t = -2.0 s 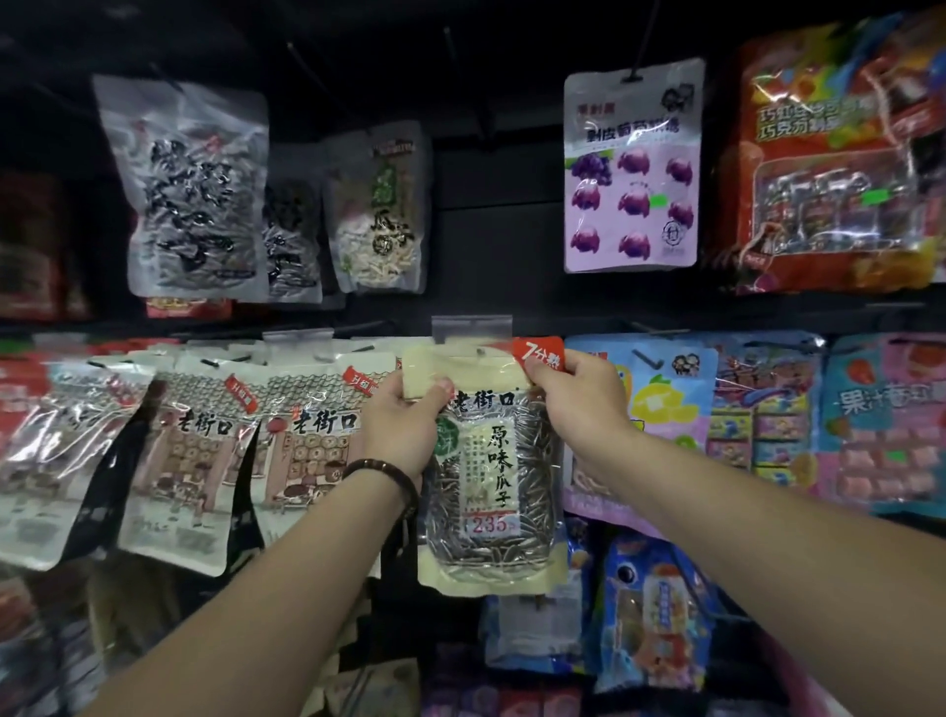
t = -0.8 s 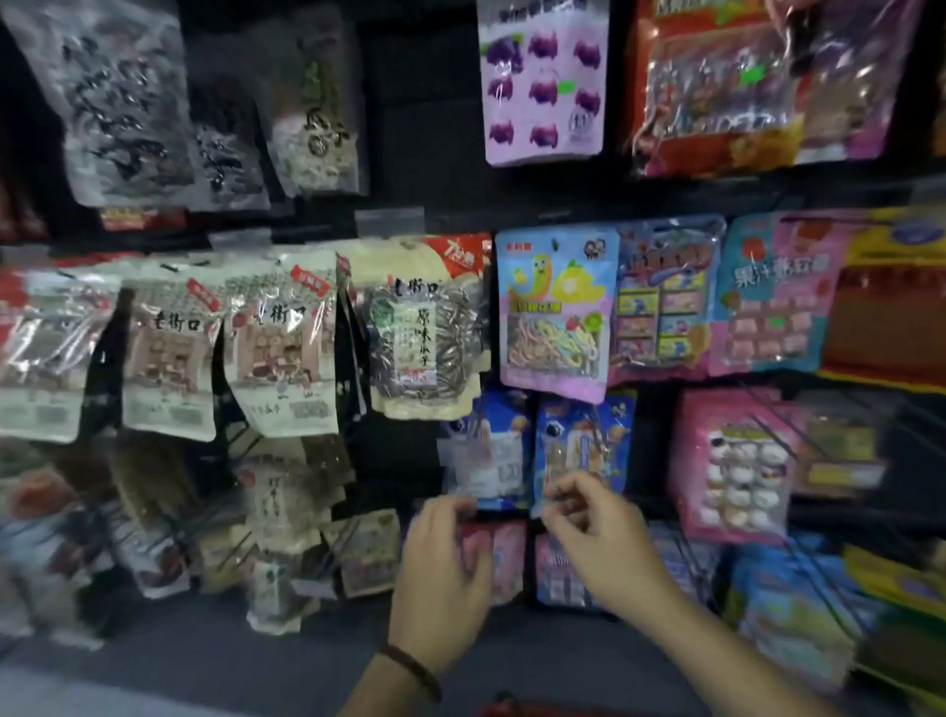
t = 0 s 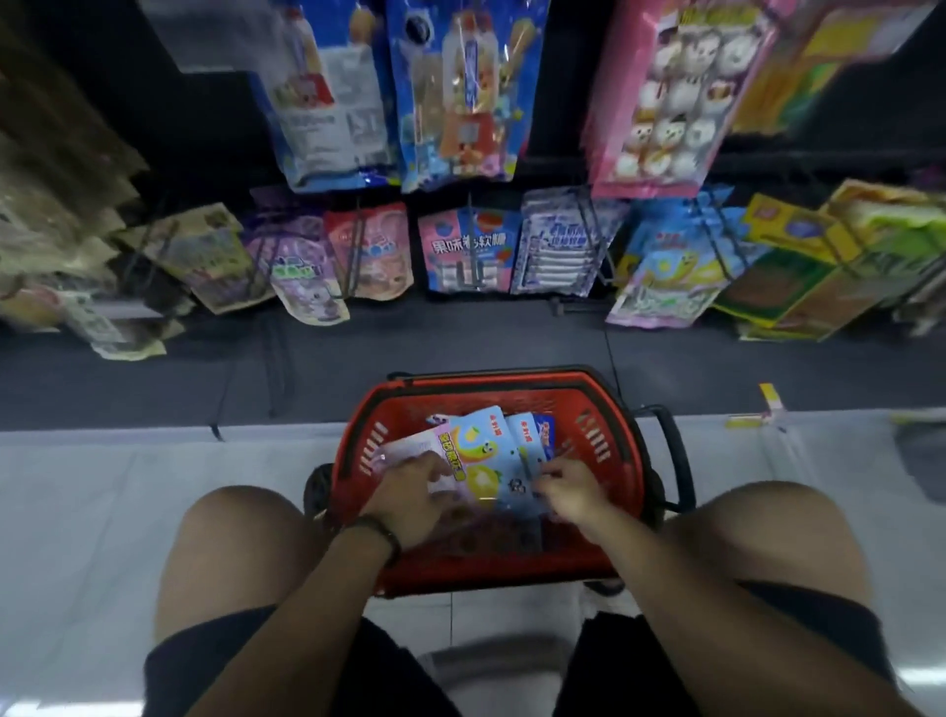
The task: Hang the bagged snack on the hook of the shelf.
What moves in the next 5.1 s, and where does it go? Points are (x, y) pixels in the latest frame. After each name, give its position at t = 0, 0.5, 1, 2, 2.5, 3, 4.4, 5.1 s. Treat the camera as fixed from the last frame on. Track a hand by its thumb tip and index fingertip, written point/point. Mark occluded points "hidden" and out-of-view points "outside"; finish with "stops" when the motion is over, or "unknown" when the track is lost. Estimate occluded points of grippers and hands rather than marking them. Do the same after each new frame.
blue and pink marshmallow bag: (466, 458) (458, 456) (490, 450) (508, 347) (517, 295) (487, 150) outside outside
left hand: (443, 495)/(444, 479) (449, 492)/(435, 480) (470, 501)/(430, 428) (493, 342)/(505, 341) (462, 263)/(463, 247) outside outside outside
right hand: (530, 487)/(531, 480) (494, 490)/(500, 488) (540, 434)/(520, 431) (578, 393)/(597, 324) (622, 246)/(609, 223) outside outside outside

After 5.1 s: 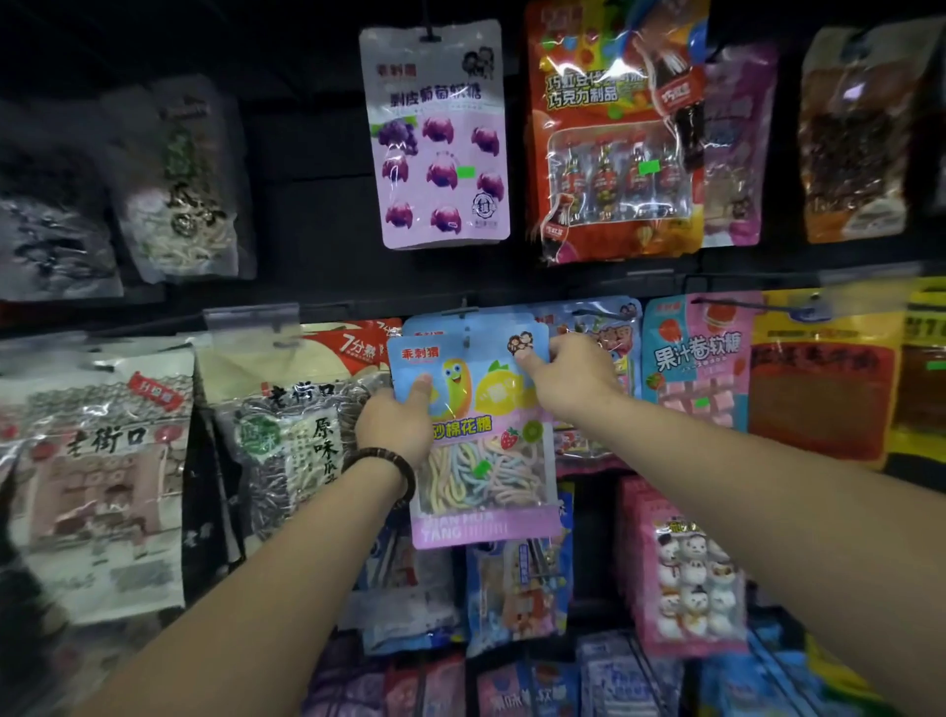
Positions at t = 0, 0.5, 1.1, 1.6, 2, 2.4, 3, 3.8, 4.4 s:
blue and pink marshmallow bag: (476, 436) (455, 429) stops
left hand: (422, 369)/(425, 397) (473, 539)/(461, 524) outside outside outside outside outside outside outside
right hand: (521, 349)/(544, 381) (575, 529)/(588, 534) outside outside outside outside outside outside outside

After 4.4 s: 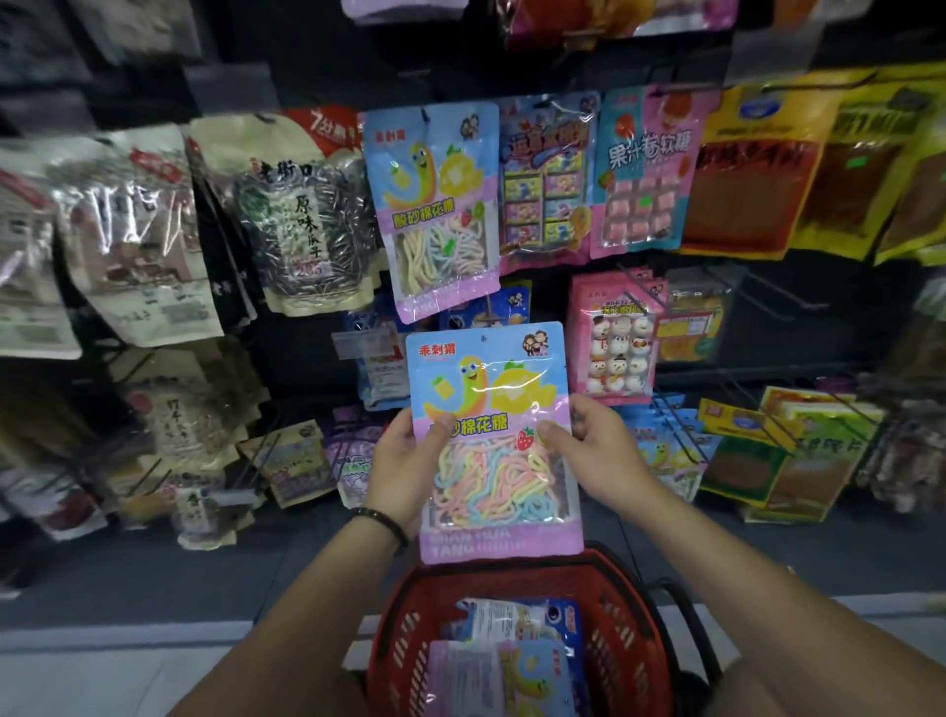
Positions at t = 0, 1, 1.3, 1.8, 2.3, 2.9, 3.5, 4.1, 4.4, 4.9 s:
blue and pink marshmallow bag: (494, 444) (448, 239) (451, 232) (441, 224) (446, 201) (438, 209) stops
blue and pink marshmallow bag: (500, 680) (500, 680) (500, 680) (500, 680) (500, 680) (500, 680) (500, 675) (520, 631) (527, 610) (523, 571)
left hand: (447, 417)/(451, 412) (383, 144)/(398, 174) (376, 141)/(387, 188) (386, 149)/(389, 183) (415, 248)/(387, 228) (498, 596)/(499, 586) (480, 660)/(480, 662) (471, 667)/(465, 650) (498, 630)/(475, 588) (500, 582)/(480, 573)
right hand: (542, 422)/(540, 420) (488, 118)/(502, 163) (480, 114)/(495, 157) (481, 127)/(499, 165) (514, 230)/(536, 225) (553, 553)/(548, 557) (551, 697)/(572, 708) (542, 632)/(533, 631) (555, 580)/(542, 579) (540, 595)/(539, 578)

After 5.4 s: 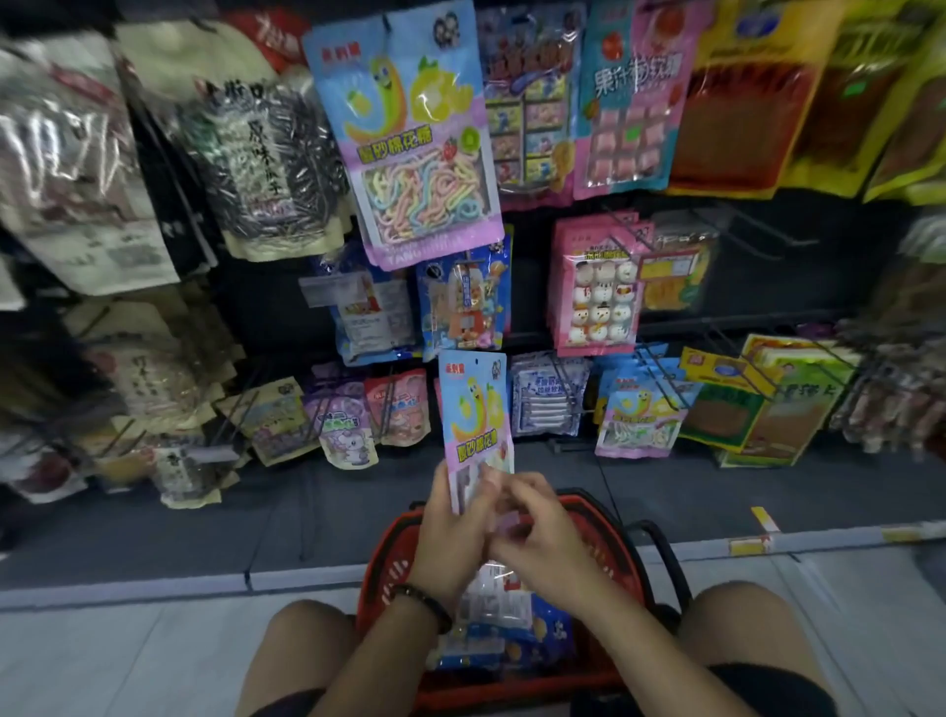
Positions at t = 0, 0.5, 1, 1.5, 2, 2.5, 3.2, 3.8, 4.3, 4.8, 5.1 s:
blue and pink marshmallow bag: (476, 444) (493, 430) (463, 383) (430, 193) (420, 151) (419, 161) (408, 158) stops
dark blue candy machine bag: (506, 603) (506, 603) (506, 603) (506, 603) (506, 603) (506, 603) (506, 603) (506, 603) (491, 458) (501, 433) (512, 419)
left hand: (500, 474)/(487, 451) (458, 445)/(456, 426) (416, 336)/(420, 329) (360, 109)/(367, 133) (352, 56)/(359, 74) (353, 78)/(358, 102) (438, 340)/(432, 318) (462, 569)/(465, 572) (467, 574)/(469, 568) (463, 586)/(456, 562) (484, 578)/(457, 537)
right hand: (479, 535)/(475, 475) (538, 395)/(536, 382) (507, 298)/(502, 291) (462, 63)/(475, 107) (424, 4)/(458, 61) (434, 28)/(473, 67) (520, 330)/(531, 335) (546, 599)/(555, 605) (553, 594)/(558, 602) (540, 565)/(537, 564) (543, 537)/(534, 542)

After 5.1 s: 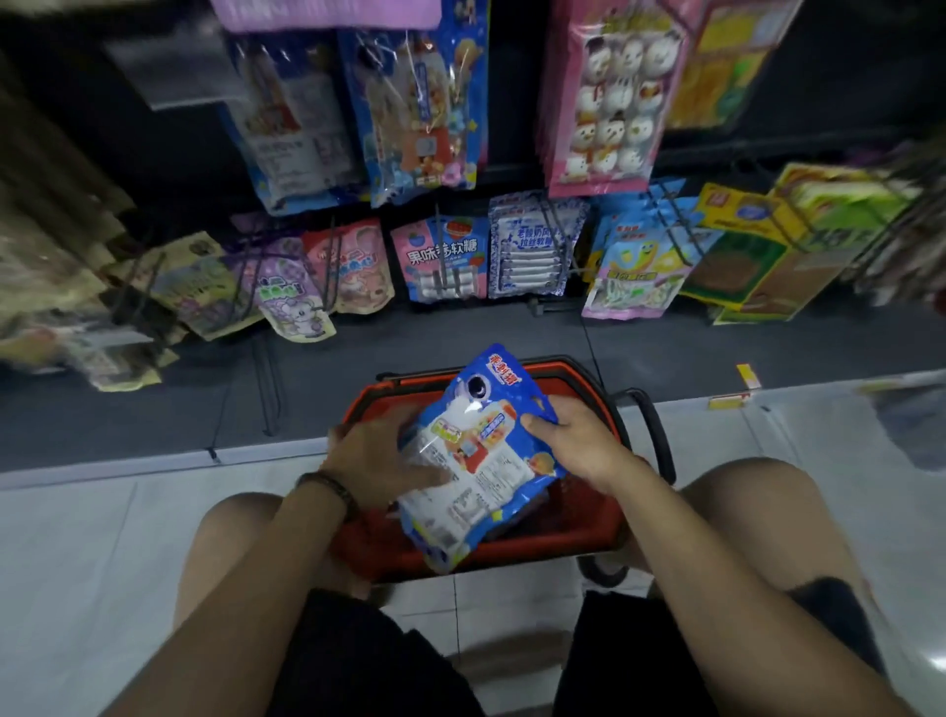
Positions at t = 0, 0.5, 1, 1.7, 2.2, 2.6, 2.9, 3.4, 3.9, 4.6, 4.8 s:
dark blue candy machine bag: (476, 455) (495, 425) (428, 398) (465, 379) (451, 247) (438, 171) (435, 169) (432, 141) (429, 109) (421, 120) (421, 120)
left hand: (456, 475)/(425, 424) (477, 452)/(461, 428) (428, 407)/(430, 400) (426, 356)/(424, 342) (402, 197)/(404, 193) (374, 96)/(390, 116) (372, 89)/(387, 112) (412, 204)/(400, 178) (404, 139)/(376, 139) (427, 413)/(440, 399) (430, 471)/(441, 463)
right hand: (525, 420)/(515, 426) (519, 441)/(519, 415) (478, 464)/(462, 435) (519, 339)/(512, 336) (497, 170)/(494, 208) (486, 92)/(532, 140) (478, 84)/(522, 132) (483, 164)/(500, 170) (471, 123)/(491, 124) (510, 376)/(509, 368) (517, 477)/(526, 482)

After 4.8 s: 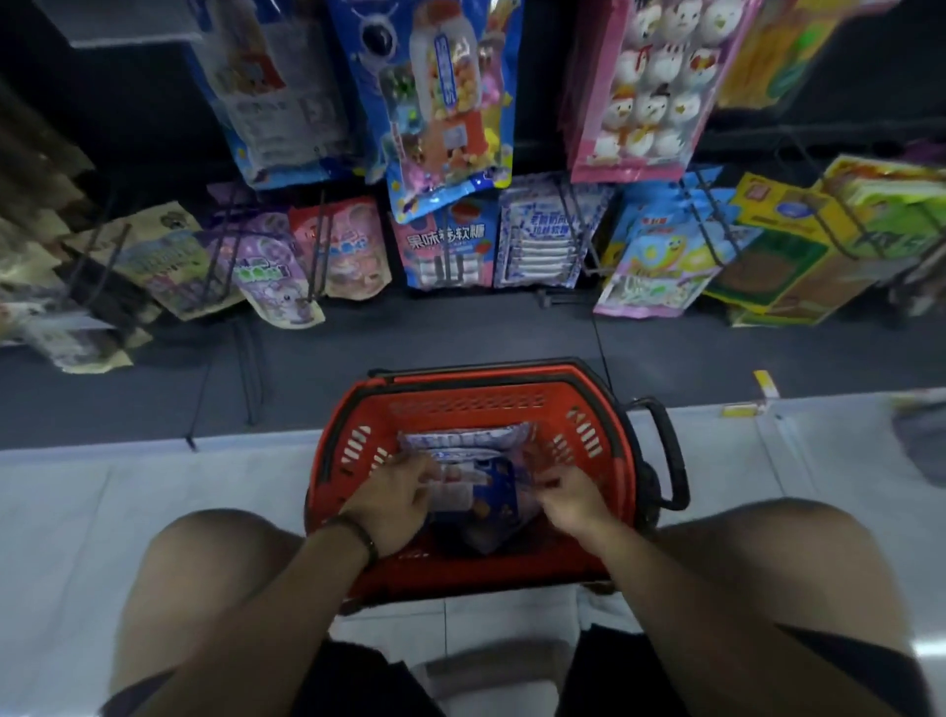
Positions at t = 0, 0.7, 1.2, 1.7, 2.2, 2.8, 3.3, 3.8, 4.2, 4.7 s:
dark blue candy machine bag: (470, 489) (465, 485) (494, 467) (459, 468) (485, 422) (477, 394) (466, 206) (456, 170) (434, 132) (440, 133)
left hand: (424, 488)/(436, 478) (428, 501)/(427, 480) (449, 509)/(423, 435) (428, 519)/(408, 486) (485, 518)/(450, 450) (429, 411)/(444, 395) (409, 219)/(405, 189) (395, 175)/(393, 152) (392, 159)/(380, 154) (447, 358)/(435, 341)
right hand: (518, 493)/(528, 500) (495, 494)/(493, 492) (578, 460)/(568, 467) (513, 508)/(503, 490) (513, 470)/(510, 444) (549, 362)/(557, 325) (534, 174)/(543, 128) (521, 135)/(524, 91) (517, 152)/(537, 121) (530, 329)/(526, 322)

